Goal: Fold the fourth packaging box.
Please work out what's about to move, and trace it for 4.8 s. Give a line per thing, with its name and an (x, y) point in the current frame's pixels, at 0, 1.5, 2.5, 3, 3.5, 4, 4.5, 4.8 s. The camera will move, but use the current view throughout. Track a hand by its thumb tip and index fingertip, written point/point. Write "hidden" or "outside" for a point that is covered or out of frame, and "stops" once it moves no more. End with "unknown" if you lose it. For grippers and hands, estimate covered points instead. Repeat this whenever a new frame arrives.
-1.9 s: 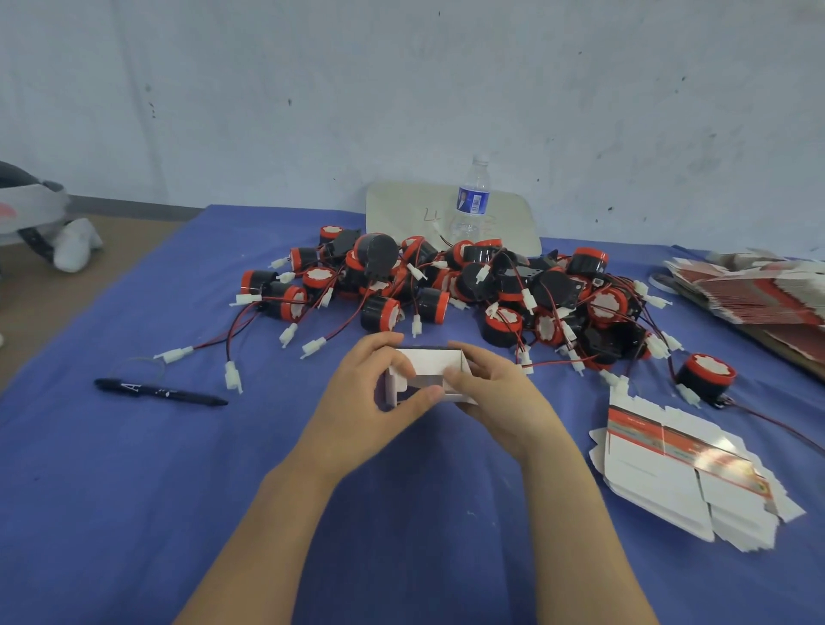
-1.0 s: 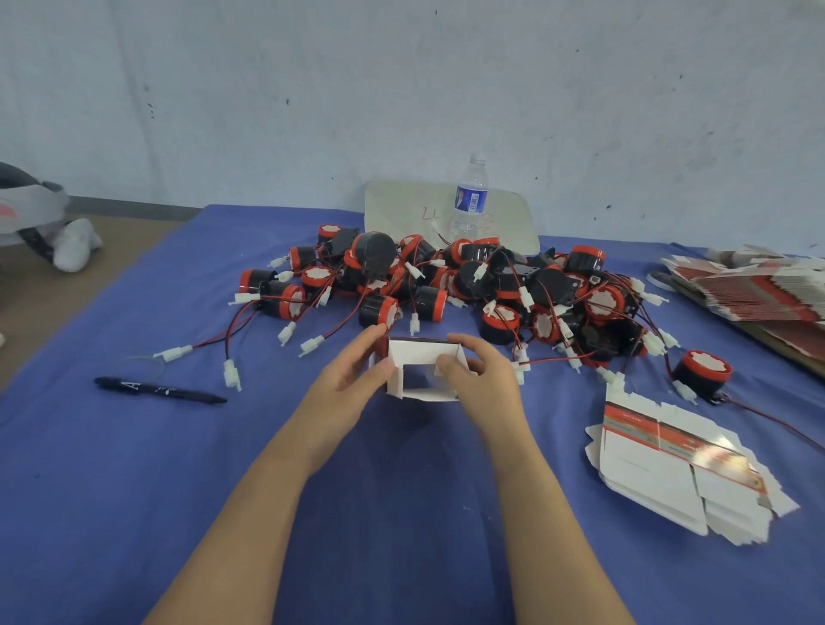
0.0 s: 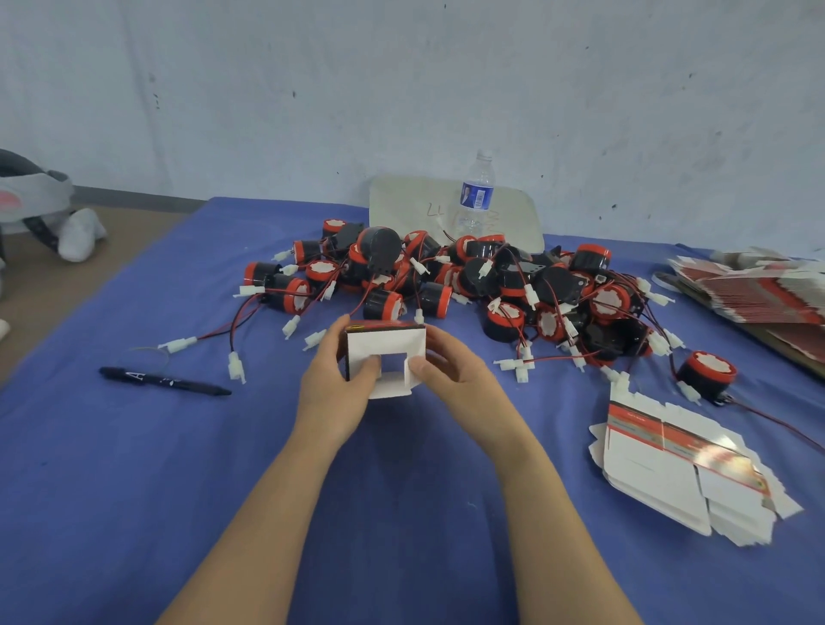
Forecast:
red and white packaging box: (385, 358) (400, 326) (400, 347) (392, 330) (370, 360) (405, 348) (409, 386) (406, 388)
left hand: (371, 355)/(351, 310) (390, 331)/(369, 306) (385, 348)/(356, 311) (359, 313)/(366, 318) (343, 346)/(386, 348) (387, 329)/(389, 327) (373, 328)/(393, 349) (374, 315)/(389, 337)
right hand: (411, 362)/(408, 329) (414, 334)/(427, 317) (409, 353)/(418, 316) (418, 332)/(422, 321) (342, 377)/(349, 369) (368, 396)/(365, 401) (439, 317)/(430, 357) (432, 326)/(413, 336)

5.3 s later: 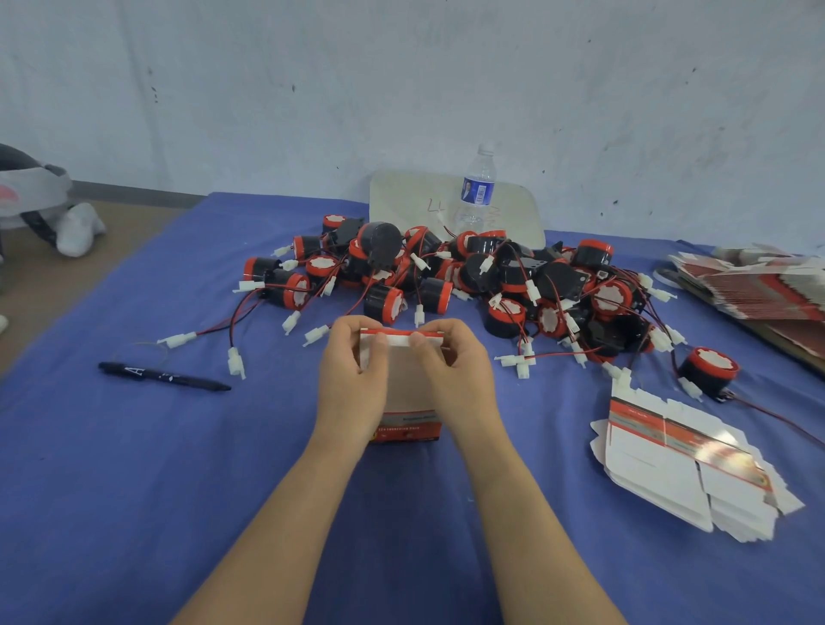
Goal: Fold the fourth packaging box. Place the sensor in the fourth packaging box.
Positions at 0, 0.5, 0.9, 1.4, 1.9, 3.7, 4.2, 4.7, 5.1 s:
red and white packaging box: (405, 387) (397, 377) (401, 374) (395, 384) (401, 376) (381, 370) (412, 375) (424, 384) (408, 380)
red and black wired sensor: (321, 268) (321, 268) (321, 268) (321, 268) (321, 268) hidden (418, 333) (412, 352) (404, 357)
left hand: (383, 329)/(382, 323) (375, 332)/(364, 312) (373, 342)/(376, 314) (339, 337)/(366, 335) (343, 364)/(347, 338) unknown
right hand: (414, 332)/(414, 330) (418, 335)/(421, 312) (436, 335)/(430, 327) (446, 358)/(438, 363) (440, 364)/(432, 379) unknown

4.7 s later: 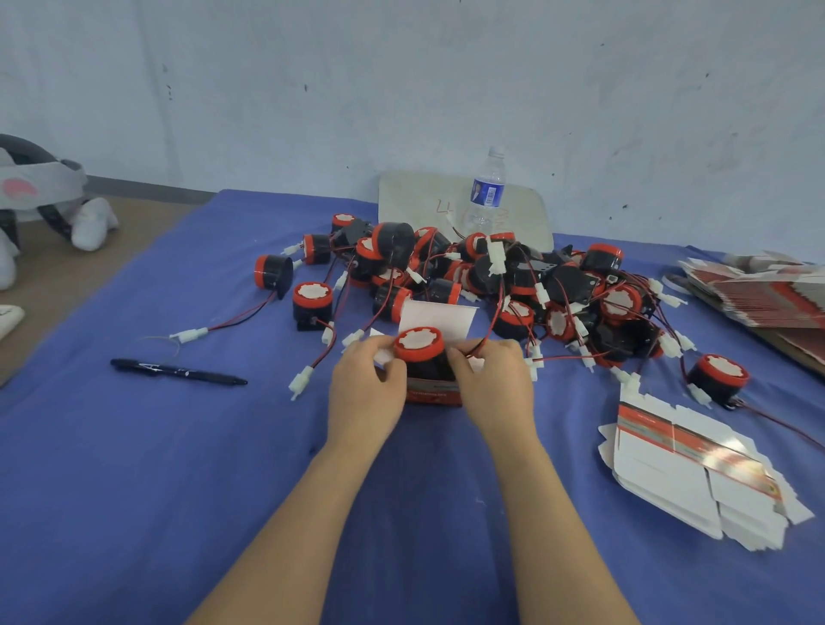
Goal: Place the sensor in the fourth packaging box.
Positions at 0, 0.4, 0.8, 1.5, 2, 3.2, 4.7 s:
red and white packaging box: (431, 384) (415, 380) (419, 382) (417, 375) (428, 377) (419, 375) (431, 381)
red and black wired sensor: (421, 352) (413, 356) (413, 361) (411, 368) (412, 369) (416, 369) (415, 376)
left hand: (390, 355)/(398, 334) (402, 353)/(394, 352) (407, 356)/(363, 318) (417, 363)/(381, 325) (412, 360)/(371, 319) (434, 358)/(396, 355) (421, 366)/(400, 359)
right hand: (453, 344)/(447, 349) (418, 343)/(432, 363) (439, 356)/(438, 369) (442, 323)/(437, 293) (521, 322)/(519, 330) (434, 349)/(441, 377) (447, 341)/(442, 345)

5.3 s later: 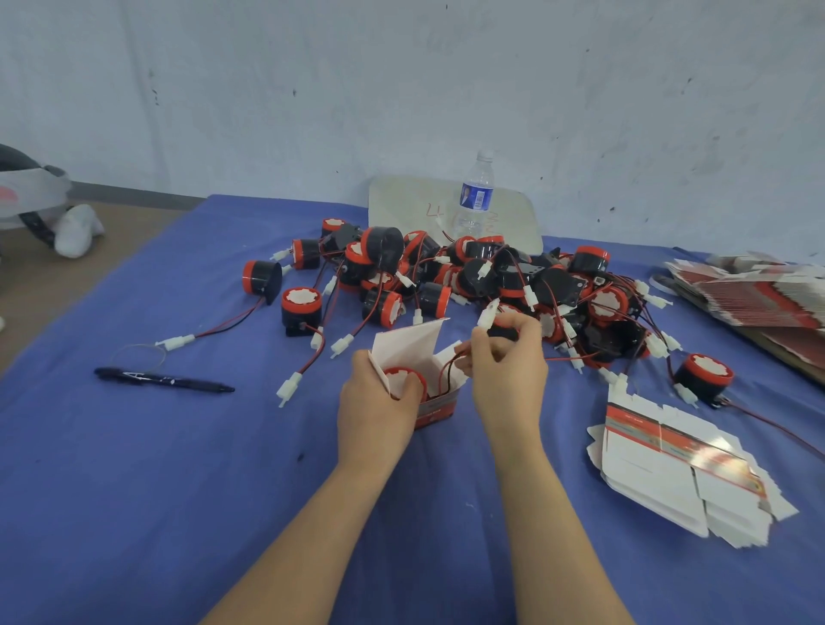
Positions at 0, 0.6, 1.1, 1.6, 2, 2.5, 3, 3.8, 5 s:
left hand: (410, 369)/(384, 354) (412, 369)/(388, 350) (437, 372)/(403, 337) (427, 363)/(391, 344) (420, 362)/(395, 352) (413, 362)/(397, 355) (406, 370)/(402, 365) (404, 371)/(403, 361) (427, 363)/(396, 349)
right hand: (482, 328)/(493, 319) (449, 356)/(447, 351) (454, 357)/(444, 355) (438, 367)/(436, 362) (431, 368)/(439, 360) (431, 373)/(428, 383) (437, 358)/(441, 373) (437, 353)/(442, 383) (453, 365)/(436, 357)

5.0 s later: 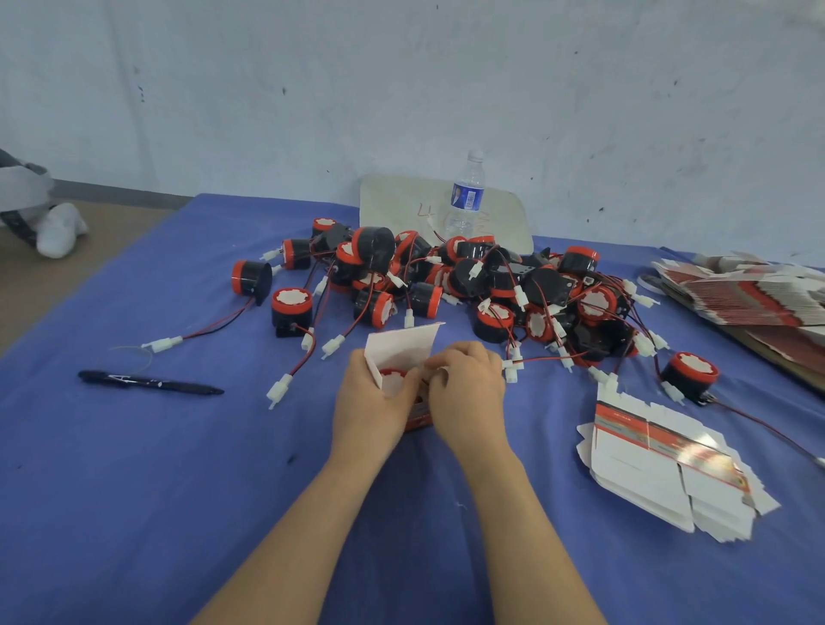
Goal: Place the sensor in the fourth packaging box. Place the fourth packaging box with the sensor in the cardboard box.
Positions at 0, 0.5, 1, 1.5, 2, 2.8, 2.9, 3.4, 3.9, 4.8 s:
red and white packaging box: (410, 381) (415, 388) (415, 390) (402, 388) (406, 398) (399, 404) (400, 403) (400, 402) (399, 405) (522, 357)
left hand: (418, 364)/(387, 349) (406, 361)/(388, 352) (386, 359)/(393, 340) (375, 367)/(371, 354) (410, 370)/(395, 355) (389, 382)/(410, 365) (395, 386)/(412, 365) (400, 394)/(412, 362) (394, 383)/(418, 367) (509, 351)/(474, 295)
right hand: (444, 365)/(428, 357) (429, 370)/(425, 370) (440, 370)/(451, 353) (412, 380)/(403, 372) (418, 355)/(414, 385) (414, 381)/(399, 363) (413, 383)/(403, 362) (406, 390)/(403, 360) (414, 381)/(404, 359) (547, 352)/(565, 311)

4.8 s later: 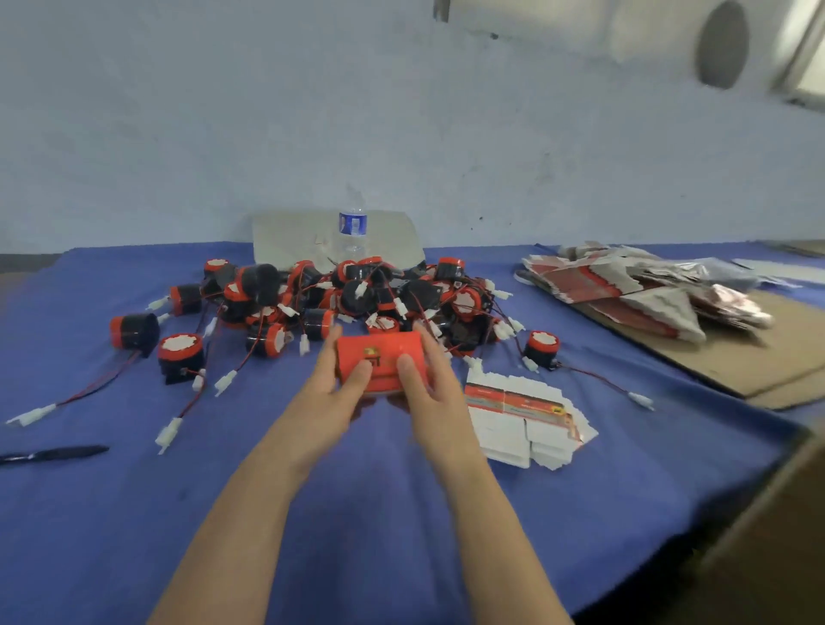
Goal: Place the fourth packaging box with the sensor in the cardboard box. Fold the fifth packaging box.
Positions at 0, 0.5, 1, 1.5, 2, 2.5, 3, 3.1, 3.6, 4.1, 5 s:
red and white packaging box: (518, 412) (518, 412) (518, 412) (518, 412) (508, 413) (435, 396) (425, 402) (420, 405) (343, 339) (264, 358) (285, 355)
stack of flat packaging boxes: (523, 424) (523, 424) (523, 424) (523, 424) (510, 435) (437, 416) (422, 413) stops
left hand: (367, 358)/(339, 316) outside (459, 350)/(455, 339) (424, 357)/(425, 351) (492, 407)/(478, 403) (418, 386)/(413, 388) (401, 381)/(382, 389) (393, 380)/(378, 391) (304, 321)/(302, 318) (297, 363)/(218, 320) (300, 363)/(230, 329)
right hand: (399, 353)/(409, 319) outside (505, 375)/(494, 361) (471, 375)/(486, 362) (533, 383)/(549, 376) (470, 388)/(477, 367) (457, 396)/(474, 389) (438, 395)/(461, 381) (390, 321)/(390, 302) (313, 351)/(319, 320) (322, 351)/(335, 341)

